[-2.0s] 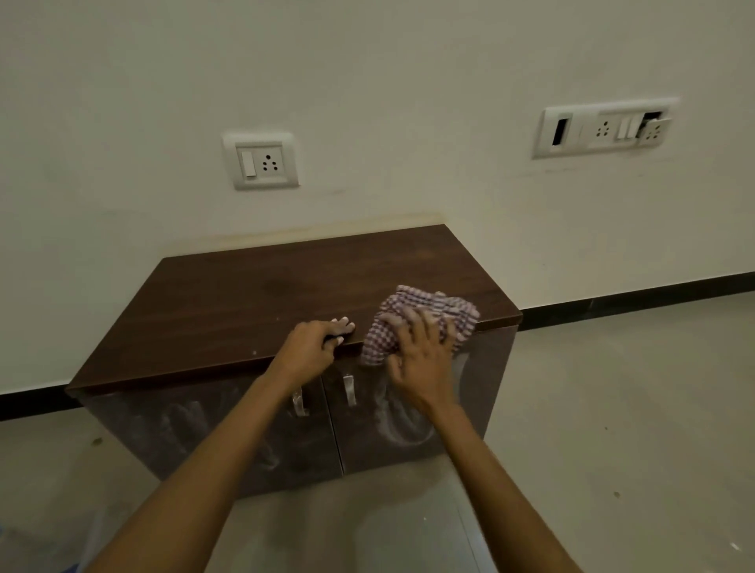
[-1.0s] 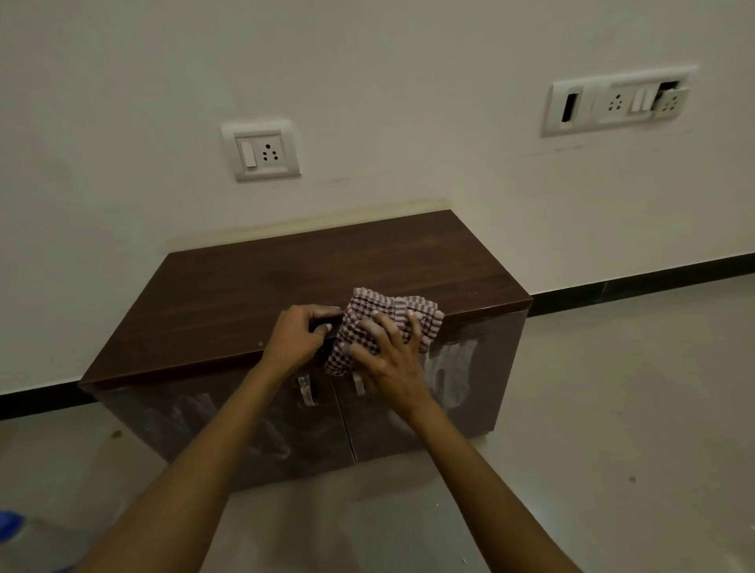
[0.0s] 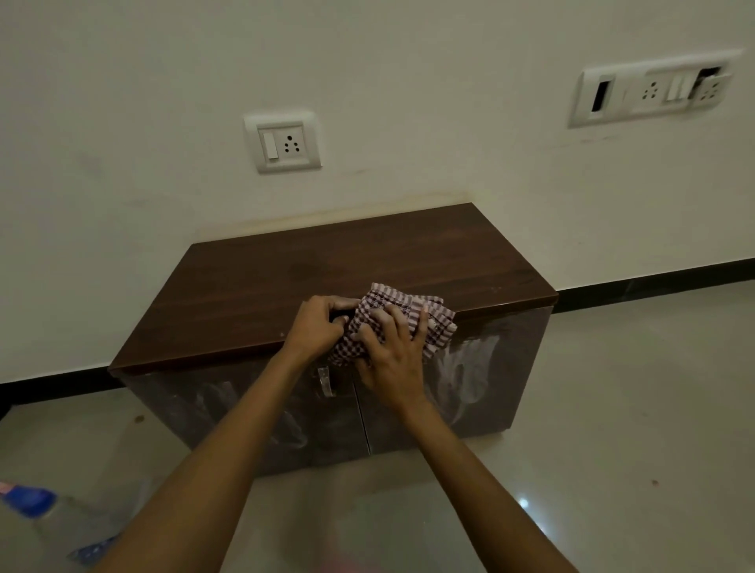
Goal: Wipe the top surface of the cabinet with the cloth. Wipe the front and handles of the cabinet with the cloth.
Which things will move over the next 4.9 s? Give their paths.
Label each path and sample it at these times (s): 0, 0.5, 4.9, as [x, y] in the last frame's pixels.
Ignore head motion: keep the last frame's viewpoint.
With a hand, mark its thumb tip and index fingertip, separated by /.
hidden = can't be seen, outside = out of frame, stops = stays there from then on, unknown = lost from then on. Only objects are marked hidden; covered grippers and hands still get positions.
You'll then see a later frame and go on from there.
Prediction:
purple and white checkered cloth: [395, 319] [394, 319] [414, 373]
left hand: [341, 319]/[361, 301] [342, 318]/[359, 302] [393, 316]/[409, 303]
right hand: [361, 355]/[363, 327] [354, 354]/[364, 326] [440, 357]/[410, 346]

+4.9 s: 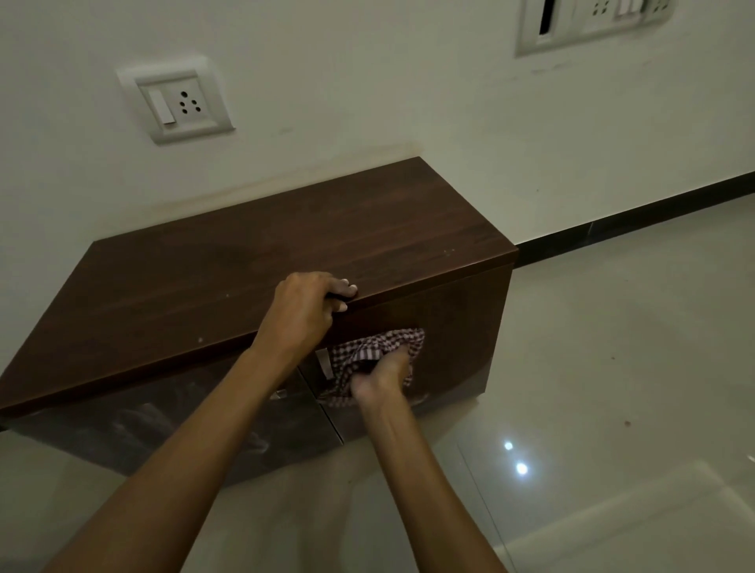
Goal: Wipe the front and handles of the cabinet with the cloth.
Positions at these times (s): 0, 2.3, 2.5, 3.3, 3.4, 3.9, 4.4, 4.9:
purple and white checkered cloth: [370, 358] hidden hidden [399, 388] [414, 382] [356, 374] [356, 355] [333, 325]

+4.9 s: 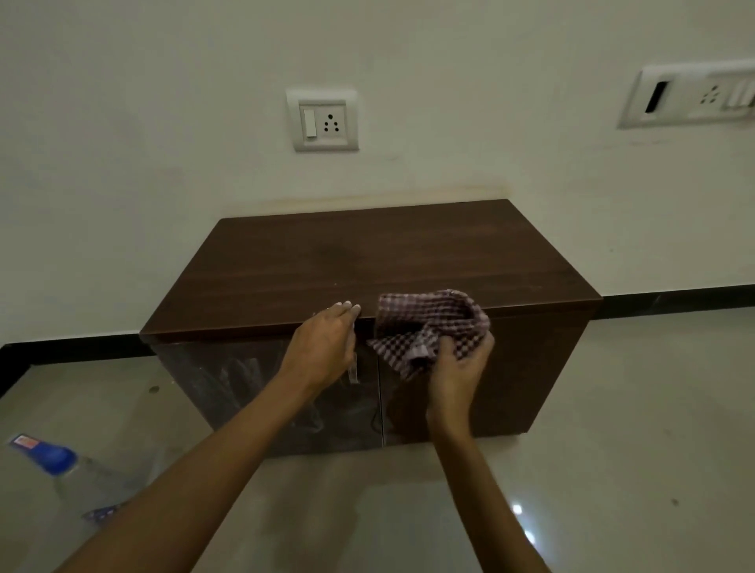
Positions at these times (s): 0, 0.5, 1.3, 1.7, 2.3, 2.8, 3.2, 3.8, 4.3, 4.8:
purple and white checkered cloth: [427, 327] [389, 361] [392, 347] [393, 359] [400, 334] [410, 354] [434, 371] [453, 367] [427, 372] [417, 378]
left hand: [351, 326]/[358, 297] [349, 324]/[358, 297] [351, 321]/[358, 298] [352, 321]/[358, 298] [355, 319]/[358, 298] [353, 322]/[357, 300] [354, 321]/[358, 300] [355, 316]/[359, 299] [359, 311]/[359, 307] [360, 312]/[360, 304]
right hand: [441, 335]/[470, 314] [382, 374]/[403, 348] [384, 352]/[405, 338] [381, 370]/[400, 348] [397, 337]/[423, 318] [427, 346]/[439, 334] [446, 365]/[462, 348] [425, 372]/[429, 351] [419, 369]/[439, 359] [418, 371]/[438, 363]

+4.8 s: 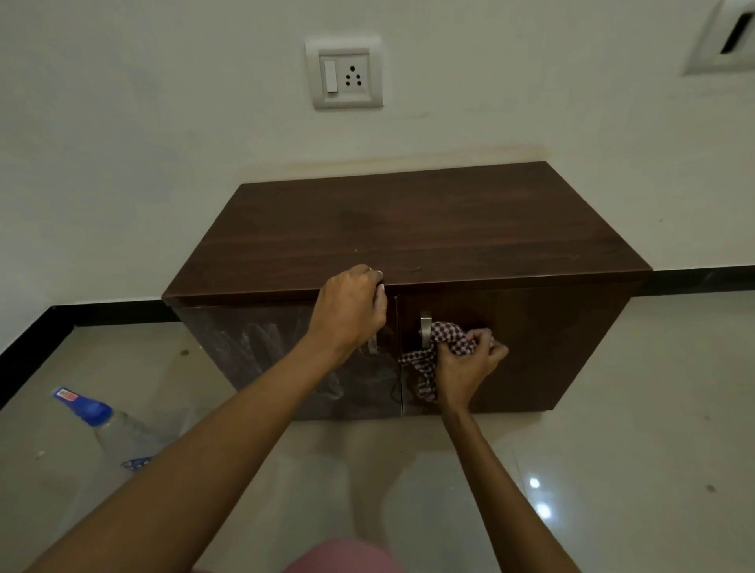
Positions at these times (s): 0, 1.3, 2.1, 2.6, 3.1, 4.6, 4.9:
purple and white checkered cloth: [439, 350] [437, 370] [436, 418] [414, 415] [391, 412] [367, 321] [301, 324]
left hand: [381, 279]/[381, 271] [364, 283]/[375, 268] [360, 284]/[376, 271] [361, 283]/[377, 269] [361, 283]/[375, 269] [245, 292]/[241, 271] [230, 289]/[231, 272]
right hand: [440, 343]/[462, 335] [445, 362]/[456, 358] [414, 428]/[434, 407] unknown

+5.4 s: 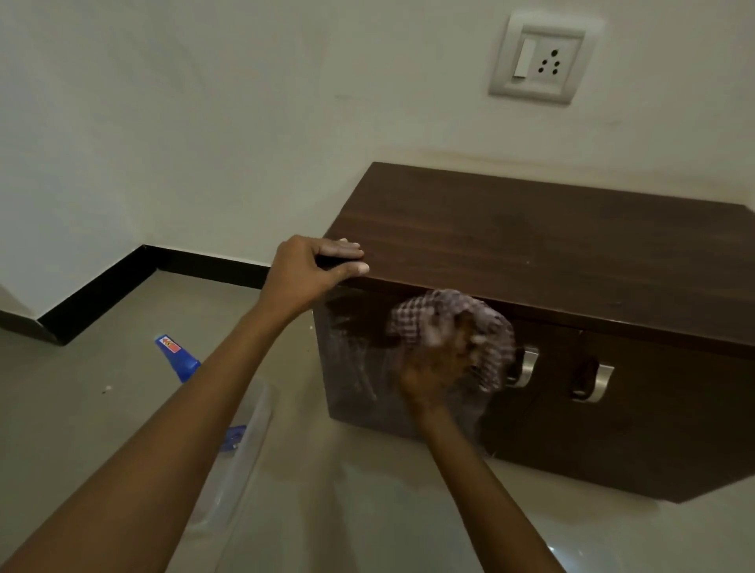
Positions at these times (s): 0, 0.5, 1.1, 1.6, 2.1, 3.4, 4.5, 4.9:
purple and white checkered cloth: [455, 330] [365, 304] [344, 272] [420, 328] [382, 381] [435, 387] [462, 404] [469, 399]
left hand: [364, 265]/[360, 245] [313, 251]/[320, 241] [271, 248]/[318, 263] [295, 251]/[330, 257] [308, 254]/[333, 262] [308, 251]/[336, 259] [325, 255]/[331, 238] [392, 281]/[384, 252]
right hand: [407, 331]/[426, 303] [339, 323]/[323, 295] [319, 304]/[301, 270] [382, 346]/[376, 321] [375, 406]/[356, 395] [416, 404]/[395, 386] [445, 416]/[423, 399] [443, 412]/[449, 385]

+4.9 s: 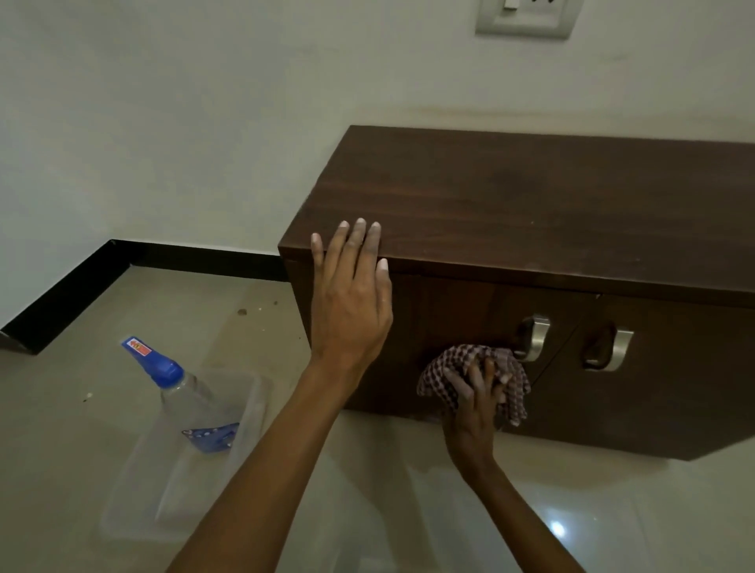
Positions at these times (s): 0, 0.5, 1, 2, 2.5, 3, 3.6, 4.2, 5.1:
purple and white checkered cloth: [474, 377] [473, 340] [472, 414] [535, 414] [533, 398] [518, 360] [511, 349] [546, 345] [526, 393]
left hand: [381, 255]/[369, 222] [377, 255]/[368, 224] [376, 257]/[370, 225] [373, 257]/[371, 225] [378, 260]/[370, 219] [483, 296]/[490, 279] [480, 341]/[486, 335] [492, 320]/[514, 321] [511, 320]/[516, 329]
right hand: [447, 392]/[452, 363] [447, 349]/[451, 328] [464, 427]/[438, 412] [526, 433]/[493, 408] [513, 422]/[511, 389] [515, 350]/[547, 343] [507, 366]/[532, 343] [561, 334]/[593, 333] [538, 387]/[556, 370]

